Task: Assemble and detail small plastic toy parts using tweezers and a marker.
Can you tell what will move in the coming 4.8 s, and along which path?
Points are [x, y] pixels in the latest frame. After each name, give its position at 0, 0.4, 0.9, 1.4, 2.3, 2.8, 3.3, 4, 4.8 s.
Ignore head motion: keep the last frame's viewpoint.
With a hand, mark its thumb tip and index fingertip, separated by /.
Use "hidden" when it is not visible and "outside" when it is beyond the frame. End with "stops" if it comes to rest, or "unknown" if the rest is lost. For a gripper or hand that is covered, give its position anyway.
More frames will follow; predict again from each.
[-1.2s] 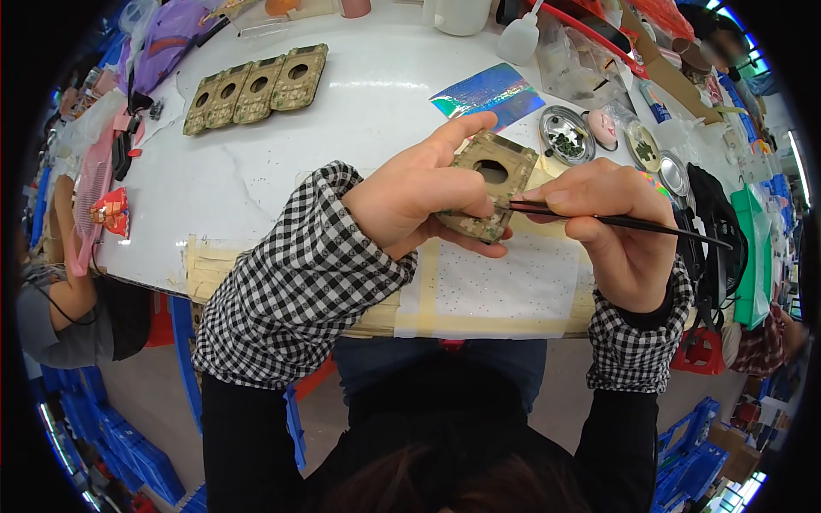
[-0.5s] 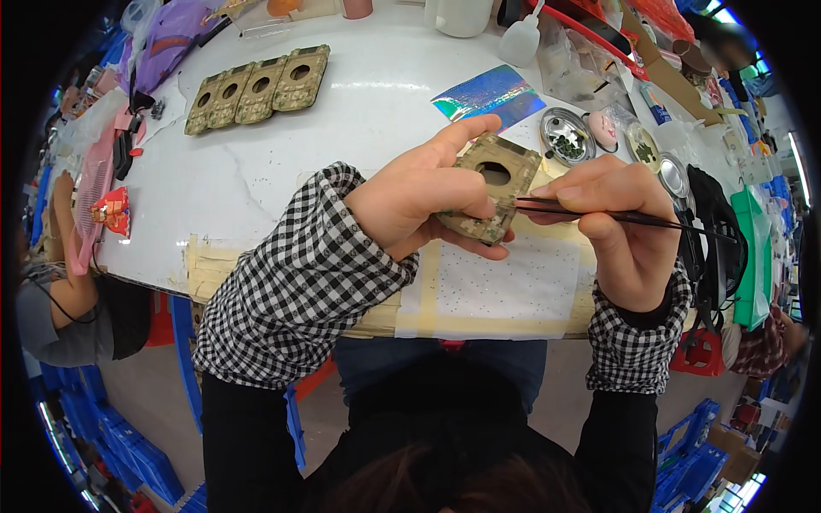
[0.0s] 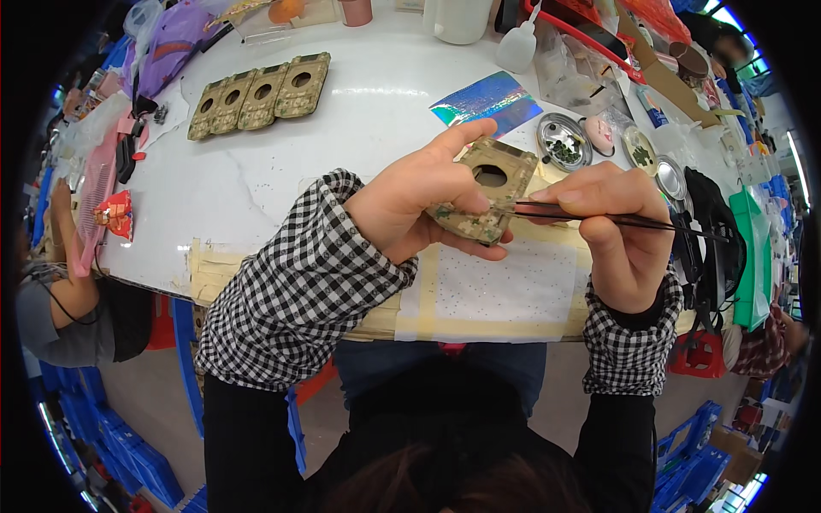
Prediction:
camouflage toy tank hull: [485, 191] [483, 191] [476, 180] [458, 138] [441, 141] [443, 147] [447, 147] [319, 176] [254, 198]
black tweezers: [621, 219] [630, 213] [717, 256] [642, 265] [608, 258] [608, 258] [608, 261] stops
left hand: [481, 197]/[493, 137] [479, 182]/[493, 134] [465, 168]/[480, 119] [430, 118]/[441, 100] [437, 129]/[429, 106] [447, 142]/[435, 107] [444, 142]/[437, 105] [295, 159]/[297, 120] [234, 191]/[214, 161]
right hand: [575, 225]/[564, 199] [603, 216]/[585, 188] [713, 240]/[682, 228] [652, 274]/[651, 264] [610, 264]/[611, 245] [610, 264]/[611, 245] unknown

